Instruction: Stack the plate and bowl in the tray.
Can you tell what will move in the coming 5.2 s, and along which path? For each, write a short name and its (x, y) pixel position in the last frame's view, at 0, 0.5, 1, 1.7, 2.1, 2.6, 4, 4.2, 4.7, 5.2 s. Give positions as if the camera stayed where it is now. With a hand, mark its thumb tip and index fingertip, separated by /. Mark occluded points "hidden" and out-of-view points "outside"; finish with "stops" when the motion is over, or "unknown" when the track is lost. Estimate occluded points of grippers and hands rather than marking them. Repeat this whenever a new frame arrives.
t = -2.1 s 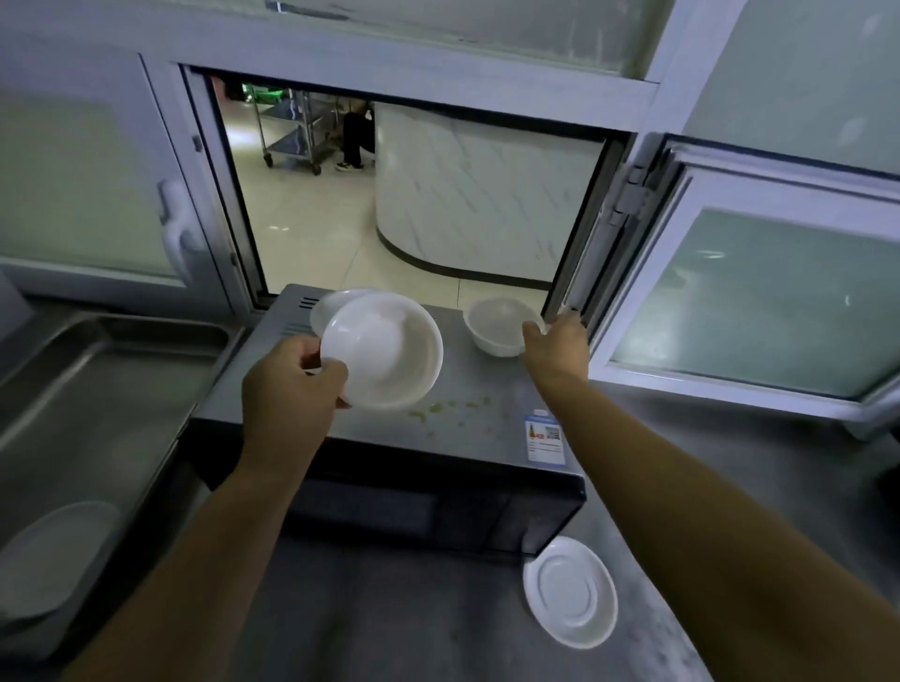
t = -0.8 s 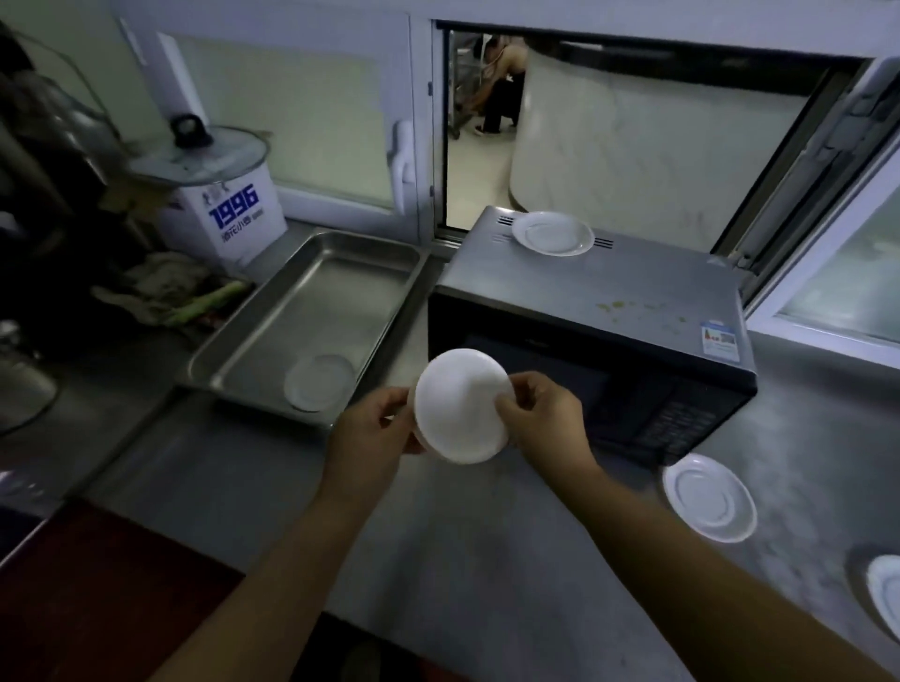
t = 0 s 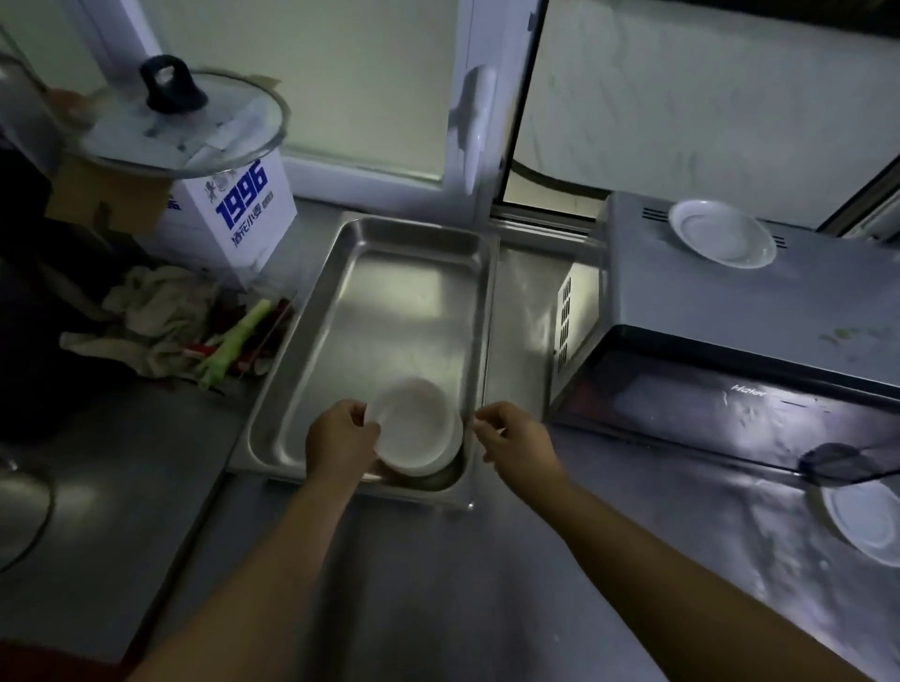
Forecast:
small white bowl: (412, 425) (411, 424) (443, 410) (443, 410) (443, 410) (443, 410) (337, 403) (387, 413) (416, 424) (401, 421)
small white plate: (721, 233) (721, 233) (721, 233) (727, 233) (723, 215) (520, 323) (426, 446) stops
left hand: (374, 426)/(373, 421) (383, 427)/(381, 421) (572, 306)/(570, 284) (705, 226)/(673, 223) (680, 216)/(669, 199) (418, 376)/(419, 372) (292, 398)/(303, 391) (343, 400)/(351, 397) (391, 401)/(386, 384) (607, 457)/(616, 444)
right hand: (478, 421)/(474, 421) (504, 441)/(493, 439) (647, 361)/(632, 351) (783, 248)/(788, 255) (784, 236)/(784, 224) (575, 302)/(579, 309) (453, 385)/(450, 377) (472, 384)/(470, 385) (517, 425)/(511, 422) (718, 520)/(701, 502)

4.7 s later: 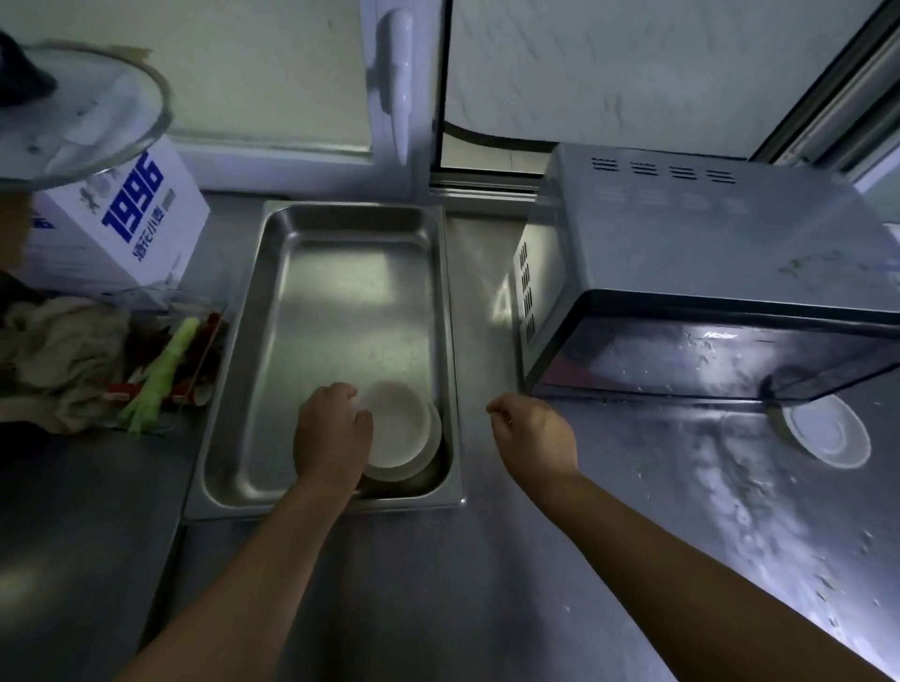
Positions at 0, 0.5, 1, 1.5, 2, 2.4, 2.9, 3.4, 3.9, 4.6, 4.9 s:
small white plate: (825, 429) (825, 429) (825, 429) (821, 427) outside outside outside outside (706, 457) (489, 415) (475, 402)
left hand: (359, 409)/(350, 391) (595, 428)/(601, 412) (804, 460)/(806, 451) (852, 454)/(842, 448) outside outside outside outside/(895, 435) (676, 444)/(665, 443) (358, 417)/(347, 415) (329, 417)/(331, 415)
right hand: (498, 410)/(491, 407) (707, 467)/(688, 452) outside/(897, 463) (880, 436)/(892, 435) outside outside outside outside (771, 449)/(781, 450) (534, 412)/(537, 415) (516, 398)/(519, 398)

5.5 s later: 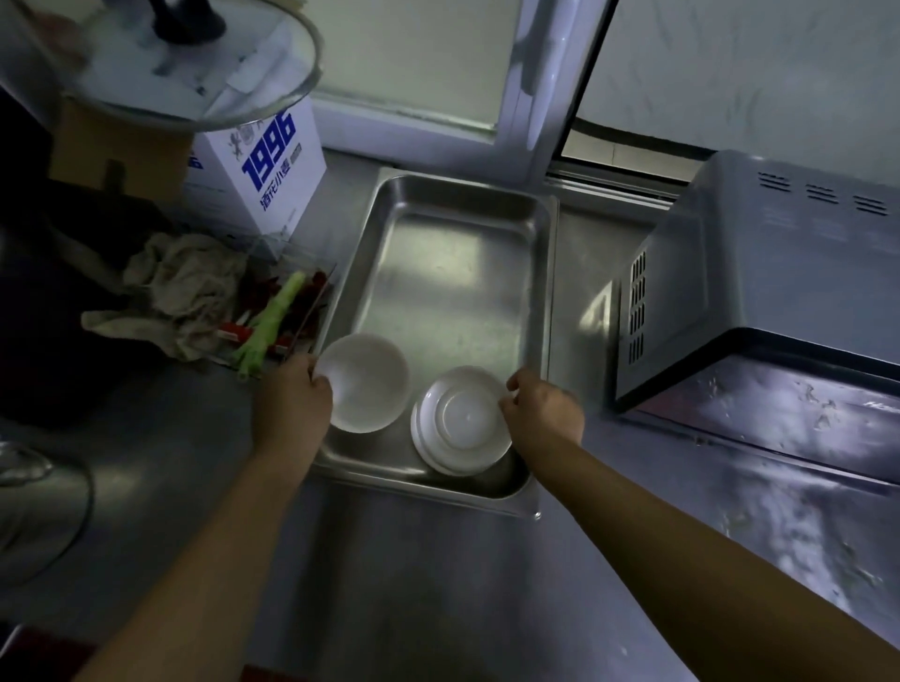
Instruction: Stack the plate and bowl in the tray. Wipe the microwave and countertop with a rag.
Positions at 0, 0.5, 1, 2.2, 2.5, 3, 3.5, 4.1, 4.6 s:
small white bowl: (361, 382) (447, 413) (470, 428) (781, 588) hidden hidden hidden hidden hidden
small white plate: (467, 419) (468, 458) (468, 458) hidden hidden hidden hidden hidden hidden
left hand: (313, 378)/(323, 374) (399, 393)/(408, 391) (427, 415)/(423, 401) outside outside outside outside outside outside
right hand: (507, 392)/(513, 385) (534, 390)/(530, 396) (570, 437)/(563, 441) outside outside outside outside outside outside

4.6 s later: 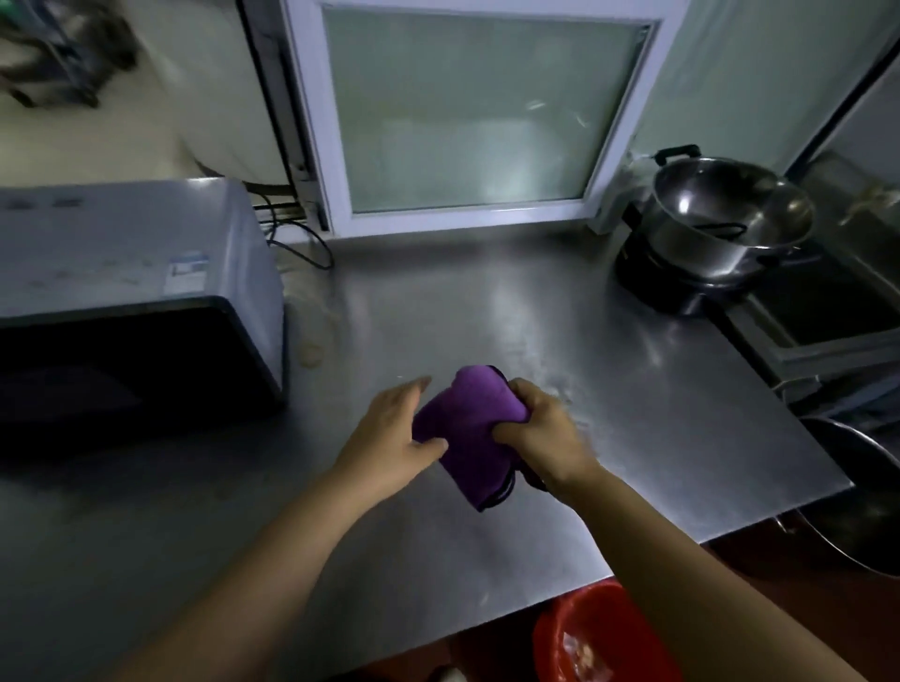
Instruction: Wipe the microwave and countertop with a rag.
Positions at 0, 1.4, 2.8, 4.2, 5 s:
purple rag with black trim: (475, 433) (138, 276) (165, 201) (138, 170) (66, 250)
left hand: (448, 438)/(427, 374) outside outside outside outside
right hand: (494, 435)/(491, 412) (133, 284)/(122, 244) (154, 203)/(142, 174) (125, 169)/(112, 152) (54, 265)/(25, 236)

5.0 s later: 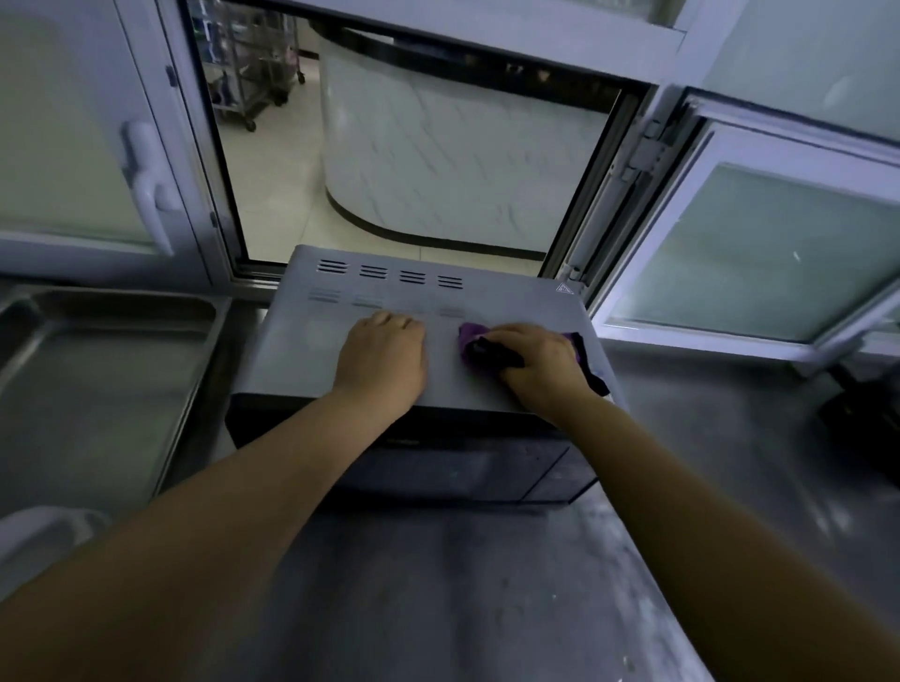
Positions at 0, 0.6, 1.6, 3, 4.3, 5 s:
purple rag with black trim: (499, 350) (474, 363) (455, 269) (405, 267) (315, 360) (318, 242)
left hand: (415, 341)/(414, 337) (339, 327)/(343, 314) (344, 321)/(347, 312) (322, 328)/(341, 303) (202, 309)/(226, 291) (172, 333)/(201, 323)
right hand: (504, 368)/(479, 334) (487, 379)/(456, 346) (457, 282)/(439, 252) (395, 271)/(391, 252) (303, 383)/(280, 347) (304, 243)/(297, 226)

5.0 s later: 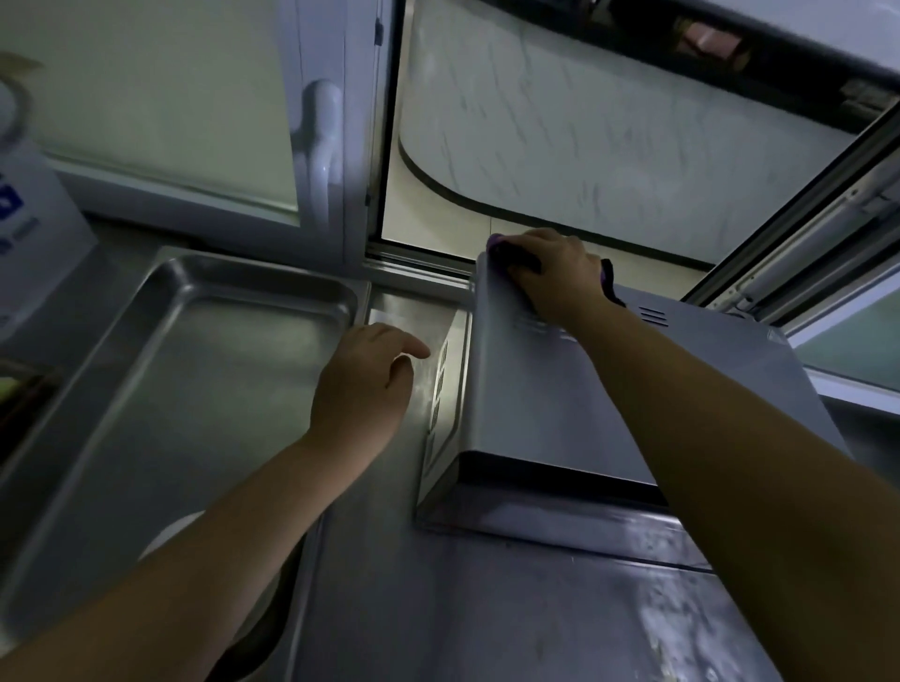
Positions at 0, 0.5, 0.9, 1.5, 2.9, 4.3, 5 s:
purple rag with black trim: (527, 259) (517, 322) (553, 438) (825, 485) (839, 467) (802, 485) (530, 464)
left hand: (390, 361)/(422, 354) (397, 375)/(431, 369) (450, 377)/(466, 353) (522, 406)/(522, 400) (609, 426)/(602, 414) (599, 405)/(600, 403) (422, 403)/(449, 384)
right hand: (514, 260)/(502, 235) (494, 339)/(477, 302) (535, 470)/(514, 425) (822, 495)/(790, 454) (843, 481)/(813, 434) (803, 496)/(780, 442) (504, 497)/(492, 442)

